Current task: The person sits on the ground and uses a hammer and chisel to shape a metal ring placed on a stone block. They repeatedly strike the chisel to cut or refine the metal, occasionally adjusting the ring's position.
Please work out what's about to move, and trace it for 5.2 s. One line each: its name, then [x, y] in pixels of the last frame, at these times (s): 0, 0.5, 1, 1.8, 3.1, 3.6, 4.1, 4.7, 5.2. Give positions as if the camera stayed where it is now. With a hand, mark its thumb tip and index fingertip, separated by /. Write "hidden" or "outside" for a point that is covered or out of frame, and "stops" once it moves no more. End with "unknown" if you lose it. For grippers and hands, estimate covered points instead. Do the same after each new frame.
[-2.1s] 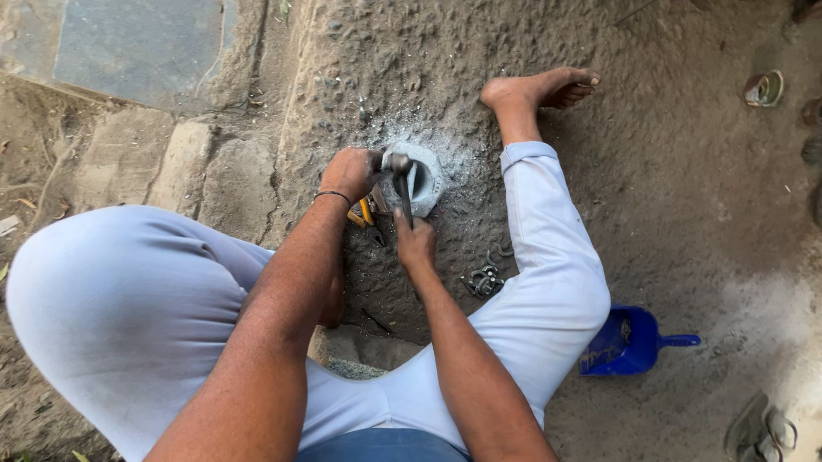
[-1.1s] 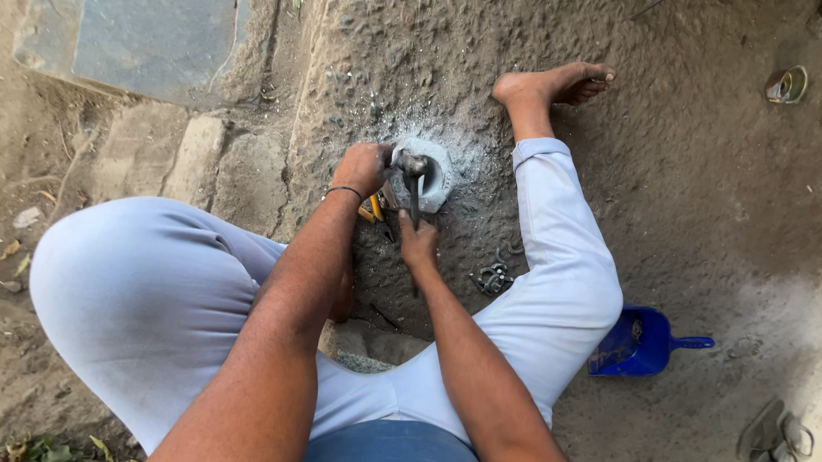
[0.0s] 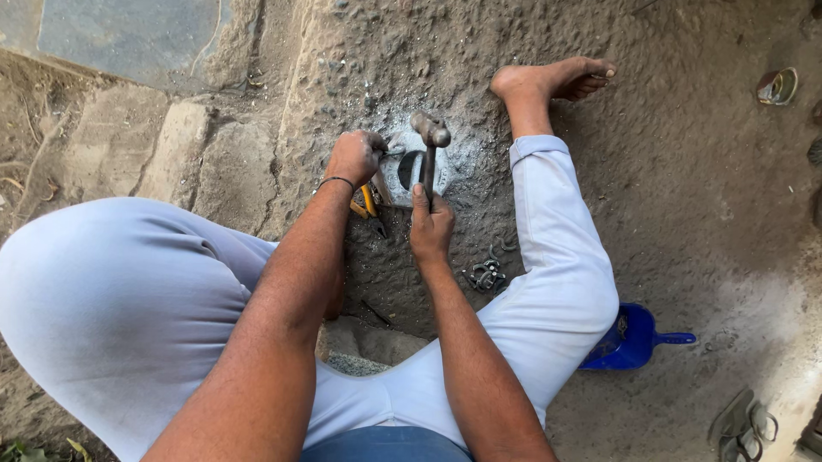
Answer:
ball-peen hammer: [430, 163] [412, 179] [459, 168] [410, 172] [446, 159] [461, 155] [441, 159] [447, 158] [437, 161]
right hand: [418, 189]/[416, 215] [401, 195]/[407, 219] [438, 197]/[430, 208] [407, 197]/[407, 212] [429, 187]/[425, 207] [442, 179]/[435, 204] [426, 178]/[422, 202] [431, 179]/[426, 203] [423, 181]/[419, 201]

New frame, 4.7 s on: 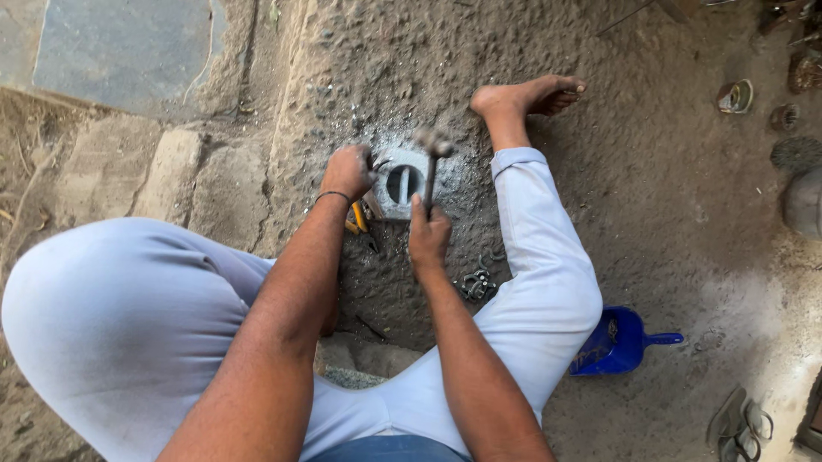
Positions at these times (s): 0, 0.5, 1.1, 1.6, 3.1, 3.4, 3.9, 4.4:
ball-peen hammer: [430, 175] [421, 178] [413, 180] [412, 186] [437, 183] [400, 204] [413, 187] [406, 197]
right hand: [417, 195]/[413, 219] [409, 198]/[406, 217] [401, 202]/[399, 224] [402, 206]/[404, 232] [419, 202]/[413, 225] [392, 211]/[391, 234] [403, 207]/[402, 230] [398, 216]/[399, 242]

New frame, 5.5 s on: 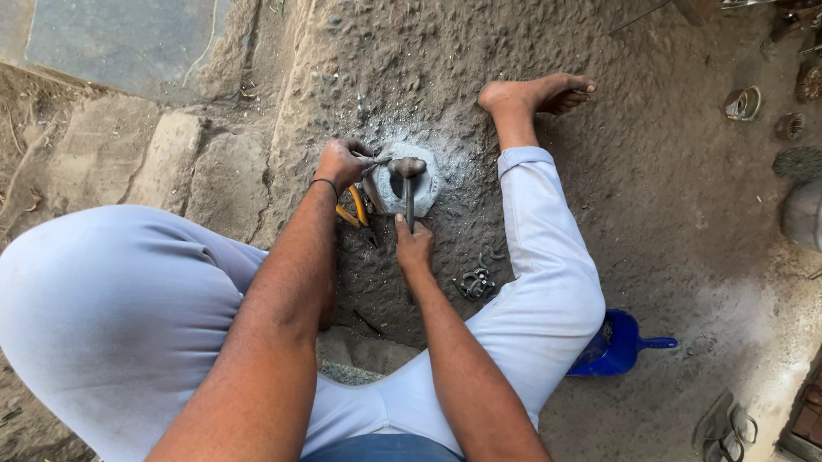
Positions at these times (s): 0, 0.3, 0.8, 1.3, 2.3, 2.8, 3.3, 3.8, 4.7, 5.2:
ball-peen hammer: [408, 196] [435, 170] [431, 172] [391, 203] [381, 223] stops
small dark metal piece: [381, 160] [387, 159] [386, 159] [383, 156] [414, 178] [417, 200] [408, 206] [403, 205] [402, 207] [410, 160]
left hand: [377, 161]/[374, 157] [380, 162]/[381, 155] [375, 164]/[379, 158] [370, 151]/[374, 148] [366, 171]/[362, 139] [388, 136]/[392, 125] [400, 158]/[400, 150] [402, 173]/[390, 162] [378, 168]/[369, 173] [405, 173]/[405, 155]
right hand: [397, 206]/[400, 232] [418, 194]/[415, 213] [416, 193]/[414, 220] [381, 223]/[390, 236] [407, 172]/[413, 170] [411, 193]/[421, 192] [398, 203]/[407, 201] [394, 204]/[399, 202] [391, 207]/[400, 206] [396, 181]/[410, 188]

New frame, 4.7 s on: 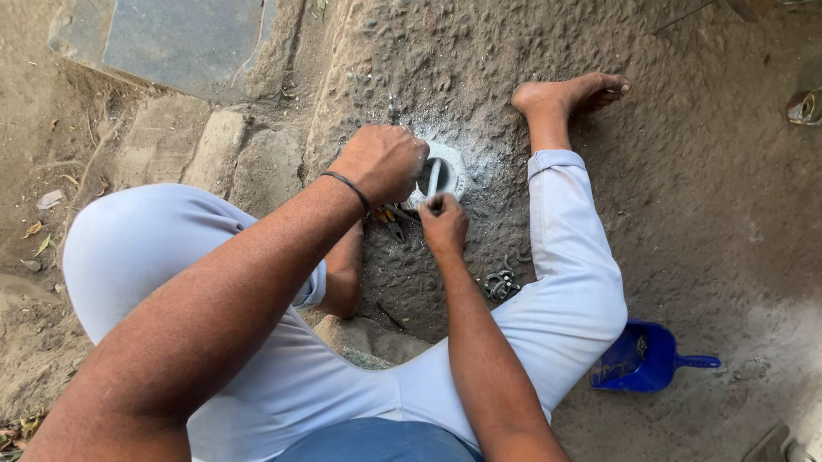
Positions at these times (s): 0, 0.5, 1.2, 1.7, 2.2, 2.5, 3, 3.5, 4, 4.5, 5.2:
small dark metal piece: [433, 204] [442, 156] [437, 191] [435, 207] [435, 207] [439, 200] [443, 156] [444, 168] [434, 152] [427, 168] [438, 165]
left hand: [410, 164]/[401, 169] [436, 168]/[437, 151] [427, 157]/[424, 137] [425, 160]/[423, 145] [423, 157]/[423, 150] [422, 161]/[419, 158] [413, 152]/[428, 118] [439, 159]/[446, 147] [424, 137]/[431, 127] [410, 160]/[405, 160] [431, 163]/[416, 164]
right hand: [423, 204]/[431, 203] [427, 176]/[441, 183] [459, 171]/[467, 170] [430, 203]/[436, 202] [429, 207]/[432, 204] [432, 200]/[435, 200] [441, 178]/[451, 175] [431, 174]/[445, 173] [437, 170]/[433, 163] [423, 175]/[423, 170] [441, 169]/[443, 169]

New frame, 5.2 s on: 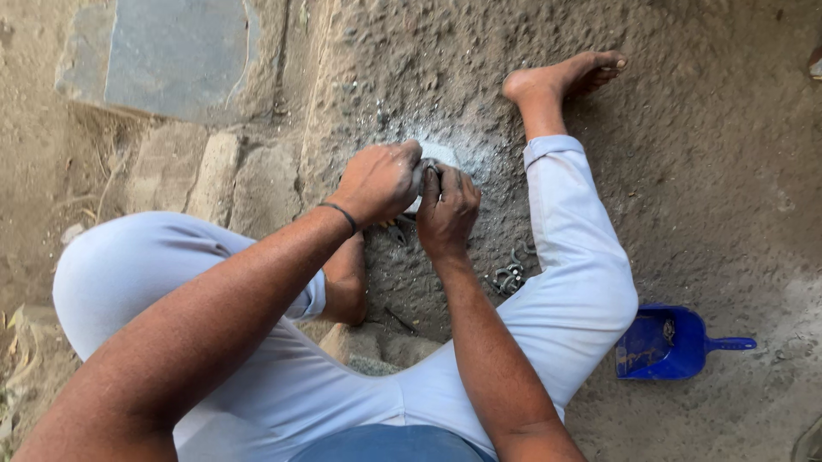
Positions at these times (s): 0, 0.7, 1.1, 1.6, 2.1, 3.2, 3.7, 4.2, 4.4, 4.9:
yellow-handled pliers: [390, 227] hidden hidden [380, 228] [471, 182] [431, 182] [430, 183] [432, 185] [431, 186] [432, 193]
small dark metal piece: [428, 166] [440, 162] [447, 160] [430, 134] [426, 124] [440, 143] [424, 140] [431, 145] [429, 156] [427, 165]
left hand: [420, 165]/[407, 167] [426, 160]/[423, 159] [430, 159]/[434, 160] [413, 133]/[413, 135] [406, 122]/[413, 125] [423, 148]/[420, 150] [423, 149]/[421, 141] [420, 152]/[415, 158] [417, 162]/[414, 169] [431, 191]/[396, 177]
right hand: [430, 169]/[434, 169] [384, 240]/[404, 222] [389, 238]/[407, 220] [377, 244]/[386, 250] [451, 209]/[446, 221] [411, 203]/[413, 186] [417, 200]/[424, 191] [418, 204]/[426, 184] [418, 204]/[430, 181] [418, 220]/[429, 210]

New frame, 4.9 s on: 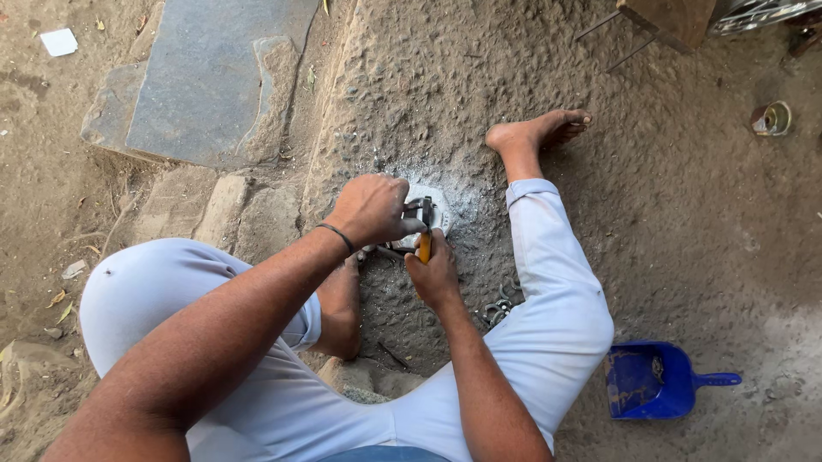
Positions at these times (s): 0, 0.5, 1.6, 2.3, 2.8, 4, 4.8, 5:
yellow-handled pliers: [425, 232] [426, 236] [421, 241] [422, 242] [421, 241] [436, 237] [416, 241] [386, 268]
left hand: [424, 229]/[391, 217] [430, 226]/[403, 235] [422, 219]/[411, 220] [426, 192]/[407, 201] [416, 205]/[420, 196] [427, 204]/[425, 193] [422, 198]/[417, 190] [424, 196]/[419, 190]
right hand: [412, 257]/[422, 248] [414, 249]/[426, 243] [400, 256]/[408, 252] [405, 254]/[408, 249] [407, 253]/[412, 248] [423, 237]/[424, 241] [401, 253]/[405, 254] [386, 288]/[395, 285]

